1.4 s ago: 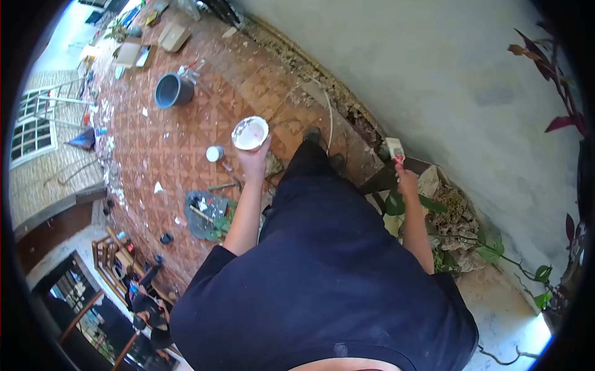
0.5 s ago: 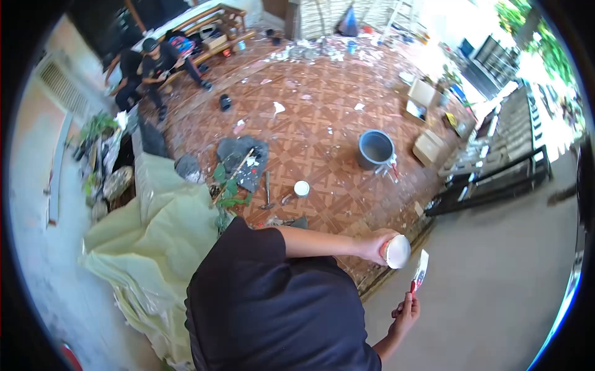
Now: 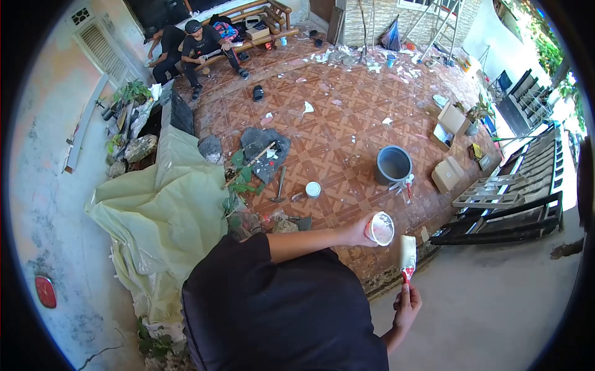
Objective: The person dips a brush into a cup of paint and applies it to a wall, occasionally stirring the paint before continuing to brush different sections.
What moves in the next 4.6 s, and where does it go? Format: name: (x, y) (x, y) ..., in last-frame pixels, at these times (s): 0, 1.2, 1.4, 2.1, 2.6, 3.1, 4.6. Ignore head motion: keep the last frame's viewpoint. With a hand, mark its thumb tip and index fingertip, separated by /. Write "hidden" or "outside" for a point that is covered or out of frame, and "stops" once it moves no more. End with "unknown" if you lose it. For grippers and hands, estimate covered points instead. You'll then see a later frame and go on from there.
plastic paint cup: (379, 229) (439, 256) (447, 257) (442, 267) (439, 266) (438, 263) (419, 275)
red-handled paintbrush: (408, 264) (454, 280) (458, 276) (454, 268) (446, 267) (450, 275) (419, 286)
left hand: (378, 246)/(383, 216) (430, 262)/(448, 253) (436, 259)/(456, 255) (434, 260)/(453, 266) (431, 261)/(450, 268) (428, 260)/(448, 265) (410, 272)/(420, 282)
right hand: (407, 284)/(402, 285) (449, 296)/(444, 297) (454, 289)/(451, 293) (454, 275)/(450, 283) (444, 273)/(439, 281) (445, 283)/(442, 288) (411, 295)/(405, 292)

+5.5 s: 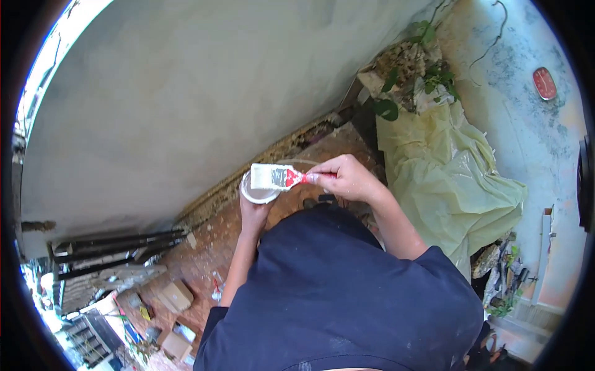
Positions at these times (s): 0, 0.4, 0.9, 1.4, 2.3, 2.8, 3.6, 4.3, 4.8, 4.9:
plastic paint cup: (258, 189) (292, 167) (306, 160) (308, 155) (318, 153) (324, 153) (330, 149) (305, 156) (313, 156) (315, 157)
red-handled paintbrush: (284, 177) (331, 152) (352, 147) (366, 145) (366, 142) (369, 140) (376, 140) (347, 139) (355, 141) (355, 141)
left hand: (278, 193)/(255, 172) (311, 171)/(293, 151) (325, 165)/(306, 143) (325, 165)/(310, 145) (333, 162)/(316, 138) (339, 162)/(324, 139) (346, 158)/(330, 135) (323, 160)/(304, 142) (331, 162)/(314, 143) (332, 161)/(315, 143)
right hand: (312, 178)/(309, 175) (358, 155)/(352, 153) (375, 153)/(368, 151) (385, 151)/(379, 150) (386, 150)/(379, 148) (389, 149)/(383, 147) (395, 150)/(388, 149) (370, 144)/(363, 143) (378, 148)/(371, 147) (378, 148)/(371, 147)

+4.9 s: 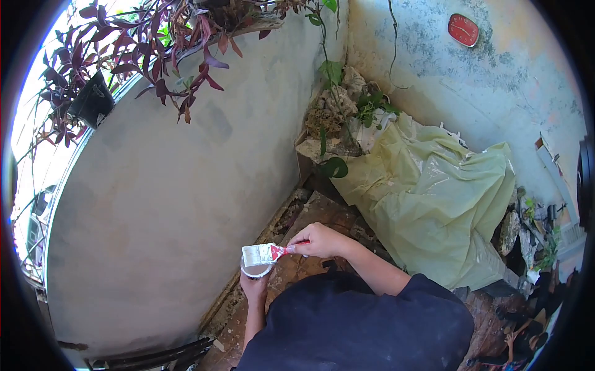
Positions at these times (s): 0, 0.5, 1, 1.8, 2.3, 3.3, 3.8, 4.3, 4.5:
plastic paint cup: (257, 268) (258, 268) (258, 270) (259, 265) (263, 241) (318, 135) (327, 125) (315, 116) (324, 101)
red-handled paintbrush: (270, 252) (272, 254) (271, 255) (276, 251) (285, 231) (331, 118) (343, 109) (340, 94) (356, 86)
left hand: (271, 267)/(253, 256) (273, 267)/(254, 255) (273, 269)/(255, 257) (273, 265)/(256, 252) (281, 244)/(262, 229) (323, 141)/(321, 132) (334, 132)/(331, 122) (326, 121)/(319, 111) (332, 109)/(321, 94)
right hand: (291, 249)/(289, 248) (294, 250)/(291, 249) (293, 253)/(291, 250) (297, 250)/(296, 247) (308, 231)/(305, 229) (346, 121)/(343, 124) (358, 115)/(354, 119) (356, 97)/(352, 100) (372, 88)/(367, 91)

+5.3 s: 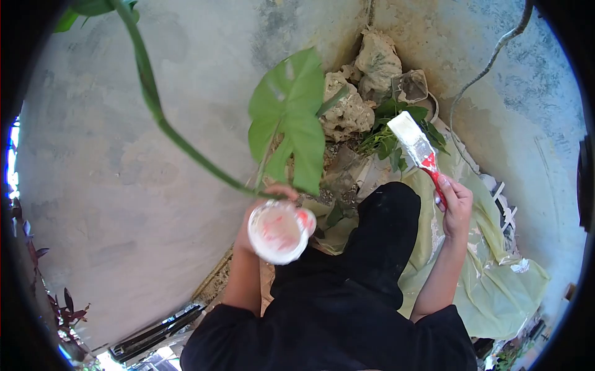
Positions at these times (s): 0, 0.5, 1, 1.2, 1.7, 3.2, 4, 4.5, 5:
plastic paint cup: (280, 231) (255, 308) (273, 315) (278, 311) (285, 296) (304, 291) (319, 267) (322, 256) (328, 260)
red-handled paintbrush: (421, 151) (331, 106) (277, 69) (291, 89) (296, 82) (299, 111) (360, 132) (343, 292) (309, 279)
green monstera vine: (279, 125) (232, 209) (232, 198) (231, 195) (227, 188) (224, 206) (252, 183) (252, 180) (254, 184)
left hand: (283, 225)/(287, 204) (264, 293)/(270, 281) (284, 298)/(282, 284) (287, 303)/(284, 293) (290, 290)/(289, 272) (318, 293)/(296, 264) (331, 274)/(301, 244) (339, 265)/(308, 237) (341, 270)/(309, 241)
right hand: (443, 178)/(434, 173) (348, 127)/(344, 125) (293, 85)/(294, 82) (304, 104)/(305, 100) (308, 98)/(310, 93) (309, 124)/(310, 122) (407, 143)/(404, 125) (385, 301)/(370, 286) (344, 289)/(347, 287)

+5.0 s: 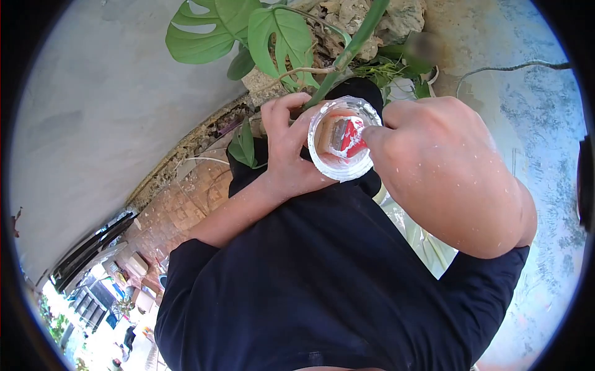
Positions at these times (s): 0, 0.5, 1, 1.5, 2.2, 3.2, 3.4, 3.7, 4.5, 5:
plastic paint cup: (344, 138) (336, 130) (322, 113) (329, 102) (300, 127) (297, 142) (305, 139) (305, 133) (306, 149) (323, 145)
red-handled paintbrush: (348, 137) (377, 123) (427, 101) (431, 88) (380, 15) outside outside outside outside outside
green monstera vine: (274, 37) (283, 33) (277, 10) (286, 3) (245, 22) (229, 22) (233, 16) (238, 12) (235, 27) (255, 26)
left hand: (350, 157)/(334, 106) (339, 148)/(329, 96) (317, 144)/(315, 83) (334, 132)/(323, 76) (316, 146)/(292, 102) (311, 157)/(277, 103) (321, 154)/(300, 115) (322, 148)/(300, 106) (317, 162)/(292, 113) (332, 158)/(321, 115)
right hand: (395, 158)/(399, 155) (441, 146)/(436, 117) (470, 130)/(472, 108) (463, 115)/(461, 92) (400, 39)/(391, 39) outside outside outside outside outside

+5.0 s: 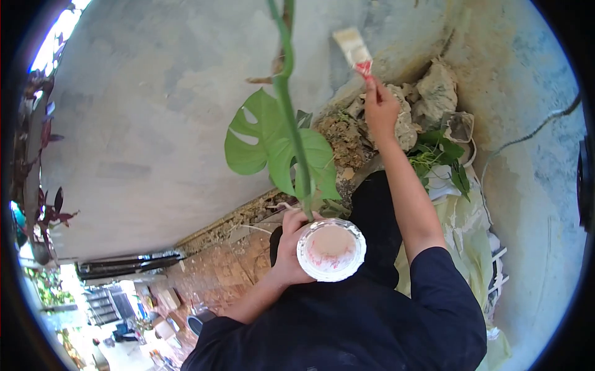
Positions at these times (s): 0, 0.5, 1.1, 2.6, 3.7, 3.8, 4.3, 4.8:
plastic paint cup: (331, 249) (331, 249) (329, 251) (349, 244) (340, 234) (340, 232) (328, 241) (325, 245)
red-handled paintbrush: (360, 59) (367, 69) (347, 66) (344, 261) (401, 242) (407, 235) (410, 159) (397, 23)
green monstera vine: (283, 148) (287, 143) (279, 142) (301, 155) (298, 149) (298, 142) (280, 145) (269, 139)
left hand: (338, 259)/(331, 227) (338, 261)/(332, 224) (338, 264)/(332, 223) (352, 257)/(339, 221) (349, 249)/(334, 213) (349, 248)/(334, 211) (335, 253)/(319, 221) (338, 257)/(320, 226)
right hand: (370, 82)/(370, 77) (375, 92)/(375, 86) (357, 89)/(355, 85) (378, 275)/(389, 259) (439, 251)/(438, 236) (443, 246)/(440, 231) (432, 176)/(424, 172) (407, 43)/(404, 44)

